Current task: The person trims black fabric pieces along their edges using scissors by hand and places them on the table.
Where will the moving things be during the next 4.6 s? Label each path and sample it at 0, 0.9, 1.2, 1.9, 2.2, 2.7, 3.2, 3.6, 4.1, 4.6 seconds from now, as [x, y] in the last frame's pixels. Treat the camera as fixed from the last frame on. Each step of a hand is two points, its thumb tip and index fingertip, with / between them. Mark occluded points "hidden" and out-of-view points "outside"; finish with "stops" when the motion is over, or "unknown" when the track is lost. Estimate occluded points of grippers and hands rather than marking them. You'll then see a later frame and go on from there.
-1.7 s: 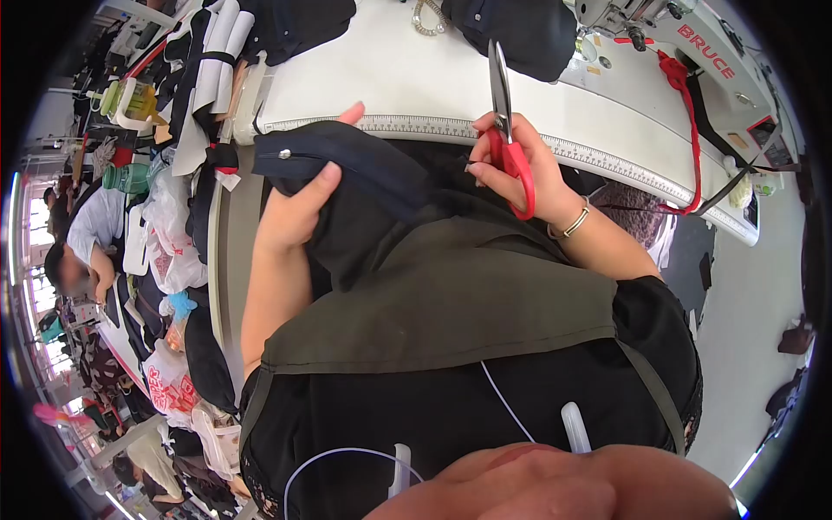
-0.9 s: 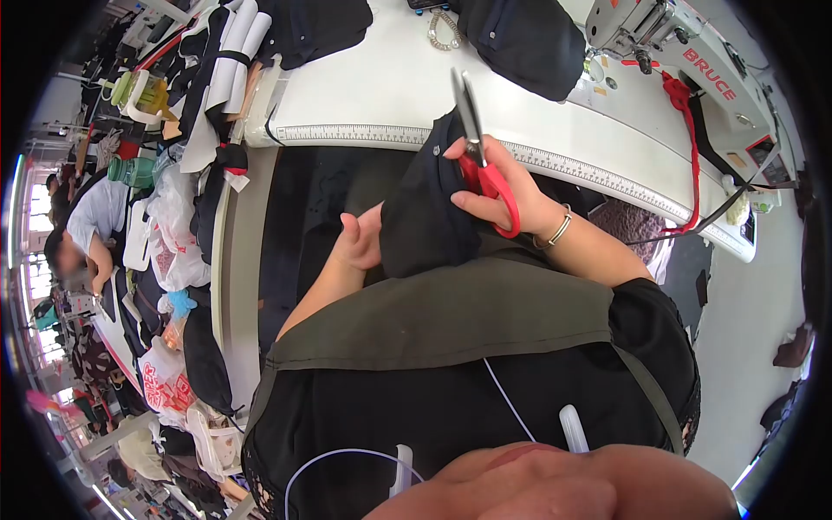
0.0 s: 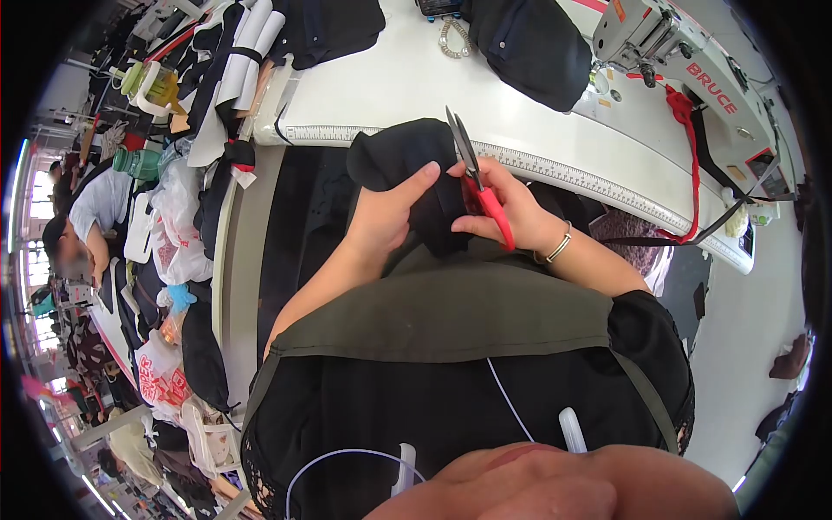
red-handled scissors: [478, 182] [507, 155] [514, 142] [494, 174] [489, 202] stops
black fabric pocket piece: [416, 175] [431, 191] [436, 192] [398, 164] [395, 164] [399, 164] [399, 164] [398, 164] [406, 173] [409, 174]
left hand: [433, 170]/[430, 138] [459, 199]/[460, 167] [459, 197]/[455, 170] [413, 167]/[401, 126] [411, 170]/[398, 127] [417, 168]/[403, 130] [419, 168]/[405, 129] [418, 170]/[403, 131] [427, 173]/[417, 141] [432, 177]/[425, 149]
right hand: [459, 229]/[452, 175] [471, 194]/[476, 143] [472, 184]/[481, 131] [517, 238]/[468, 163] [526, 257]/[457, 200] [509, 271]/[463, 193] [497, 273]/[466, 192] [494, 271]/[470, 193] [505, 272]/[466, 198] [502, 270]/[469, 190]

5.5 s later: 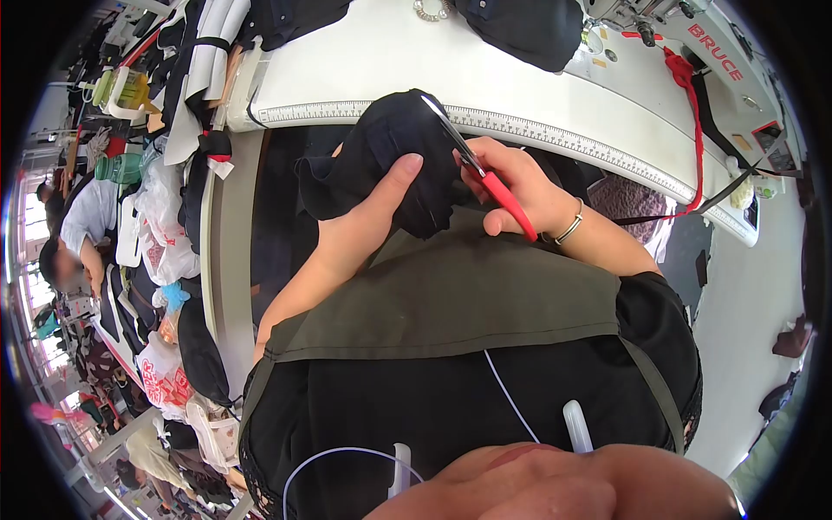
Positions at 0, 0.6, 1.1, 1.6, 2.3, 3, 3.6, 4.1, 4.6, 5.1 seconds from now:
red-handled scissors: [477, 168] [478, 166] [477, 167] [482, 167] [481, 174] [480, 177] [484, 176] [489, 177] [498, 168] [489, 95]
black fabric pocket piece: [383, 153] [377, 152] [379, 157] [379, 159] [365, 161] [372, 170] [377, 169] [384, 175] [401, 182] [415, 176]
left hand: [419, 156]/[418, 133] [405, 154]/[396, 126] [405, 162]/[396, 121] [410, 167]/[402, 135] [387, 175]/[376, 122] [402, 190]/[391, 130] [408, 191]/[392, 116] [413, 201]/[399, 125] [425, 212]/[419, 134] [351, 126]/[365, 102]
right hand: [495, 247]/[458, 160] [493, 241]/[460, 164] [507, 244]/[455, 169] [509, 240]/[458, 170] [511, 247]/[465, 173] [509, 256]/[462, 178] [512, 254]/[470, 175] [499, 249]/[477, 172] [512, 249]/[479, 171] [460, 144]/[453, 88]

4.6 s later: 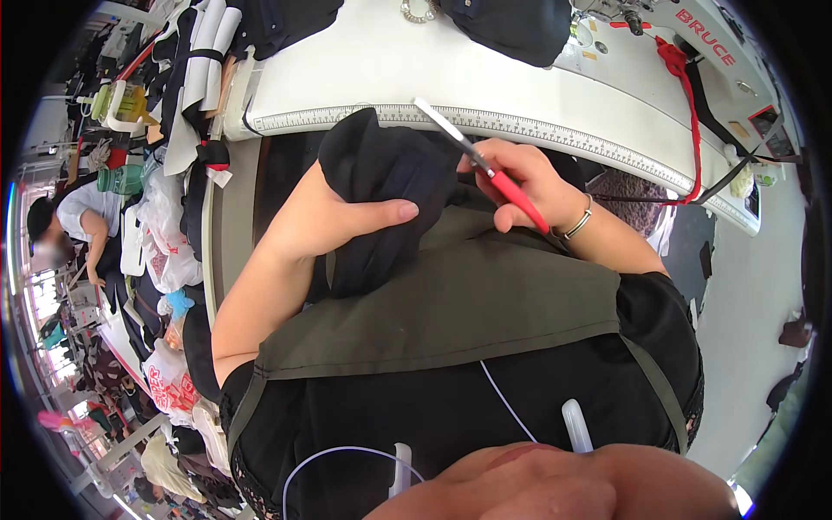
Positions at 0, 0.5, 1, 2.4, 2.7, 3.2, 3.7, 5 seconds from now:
red-handled scissors: [485, 166] [473, 93] [473, 110] [481, 116] [456, 171] [492, 96] [483, 105] [459, 169]
black fabric pocket piece: [387, 185] [403, 178] [377, 150] [350, 138] [347, 148] [405, 159] [414, 161] [358, 142]
left hand: [412, 213]/[405, 137] [339, 131]/[354, 107] [329, 157]/[386, 121] [326, 133]/[305, 102] [303, 135]/[296, 105] [377, 148]/[382, 122] [421, 160]/[421, 133] [343, 133]/[333, 105]
right hand: [501, 247]/[468, 170] [446, 144]/[438, 89] [434, 169]/[422, 99] [478, 168]/[447, 104] [492, 240]/[424, 165] [449, 141]/[453, 87] [445, 151]/[446, 101] [488, 250]/[438, 165]

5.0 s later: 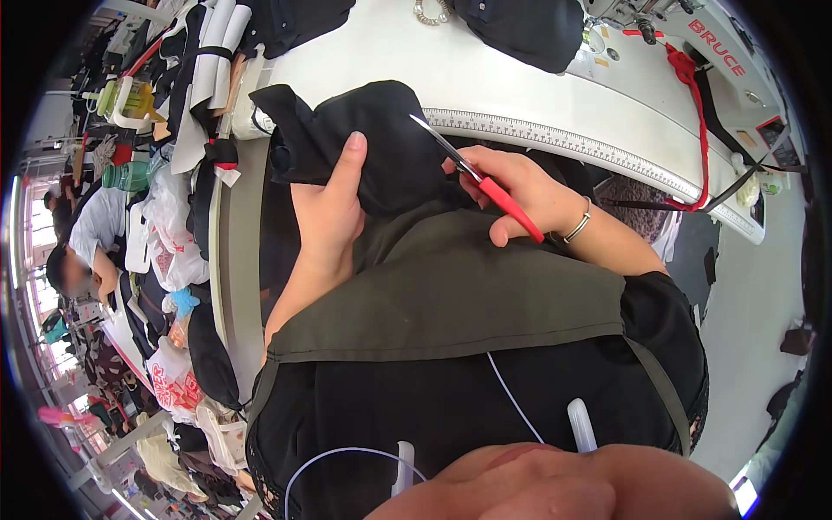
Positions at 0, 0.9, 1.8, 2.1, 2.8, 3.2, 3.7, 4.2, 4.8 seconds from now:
black fabric pocket piece: [374, 146] [390, 154] [393, 149] [398, 152] [375, 144] [361, 145] [364, 156] [375, 162] [366, 160]
left hand: [359, 137]/[348, 108] [375, 144]/[362, 118] [378, 142]/[369, 118] [386, 147]/[375, 122] [370, 143]/[356, 125] [356, 148]/[340, 143] [366, 168]/[354, 138] [375, 179]/[368, 146] [367, 174]/[348, 147]
right hand: [503, 258]/[452, 171] [506, 254]/[456, 165] [505, 247]/[460, 165] [508, 246]/[461, 158] [510, 244]/[468, 165] [500, 243]/[466, 168] [511, 254]/[460, 178] [513, 258]/[460, 179] [514, 251]/[469, 180]

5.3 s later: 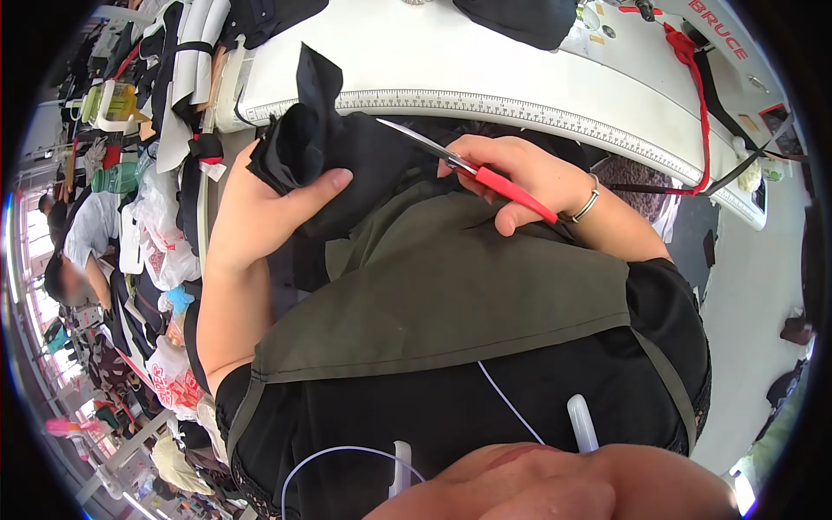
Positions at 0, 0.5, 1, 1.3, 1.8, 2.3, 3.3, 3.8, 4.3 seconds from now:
red-handled scissors: [467, 169] [463, 173] [463, 169] [464, 166] [467, 162] [484, 143] [566, 117] [555, 112] [550, 115]
black fabric pocket piece: [345, 156] [350, 155] [352, 154] [351, 153] [356, 152] [376, 147] outside stops
black fabric pocket piece: [282, 13] [282, 13] [282, 13] [282, 13] [282, 13] [282, 13] [282, 13] outside [324, 73]
left hand: [341, 174]/[327, 146] [340, 169]/[325, 144] [345, 166]/[335, 138] [340, 159]/[329, 130] [342, 153]/[335, 108] [368, 142]/[355, 99] [502, 2]/outside [264, 9]/[251, 16] [269, 103]/[275, 97]
right hand: [512, 251]/[451, 173] [500, 262]/[443, 172] [500, 258]/[444, 168] [504, 254]/[449, 167] [506, 242]/[450, 165] [515, 226]/[465, 151] [582, 169]/[532, 114] [568, 167]/[526, 113] [560, 168]/[524, 112]

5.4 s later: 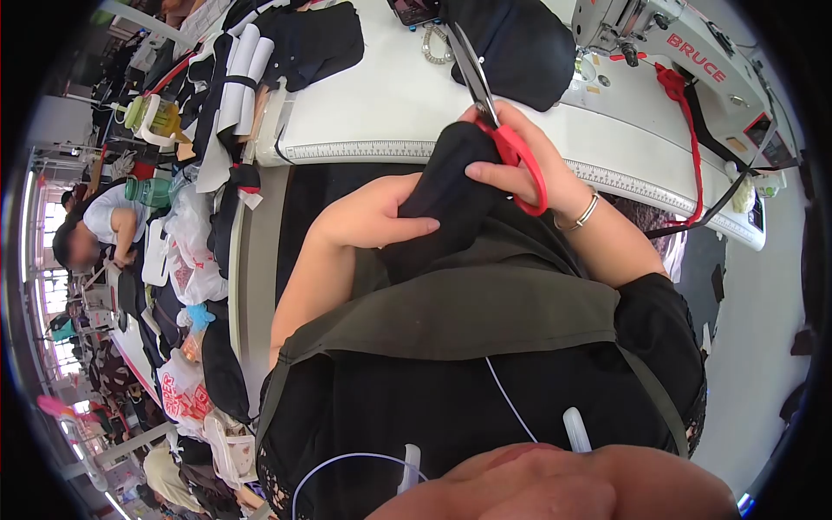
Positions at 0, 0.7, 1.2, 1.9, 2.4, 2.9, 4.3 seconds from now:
red-handled scissors: [494, 125] [475, 165] [507, 133] [484, 179] [487, 195] [490, 193] [492, 191]
black fabric pocket piece: [445, 195] [460, 213] [452, 183] [404, 175] [403, 179] [393, 178] [406, 171]
left hand: [433, 227]/[452, 193] [455, 244]/[474, 200] [444, 189]/[452, 164] [381, 162]/[387, 133] [387, 166]/[398, 145] [370, 162]/[379, 141] [395, 157]/[387, 139]
right hand: [470, 178]/[466, 122] [465, 208]/[451, 163] [493, 178]/[484, 129] [510, 240]/[460, 182] [516, 269]/[462, 193] [529, 254]/[464, 197] [506, 262]/[474, 185]

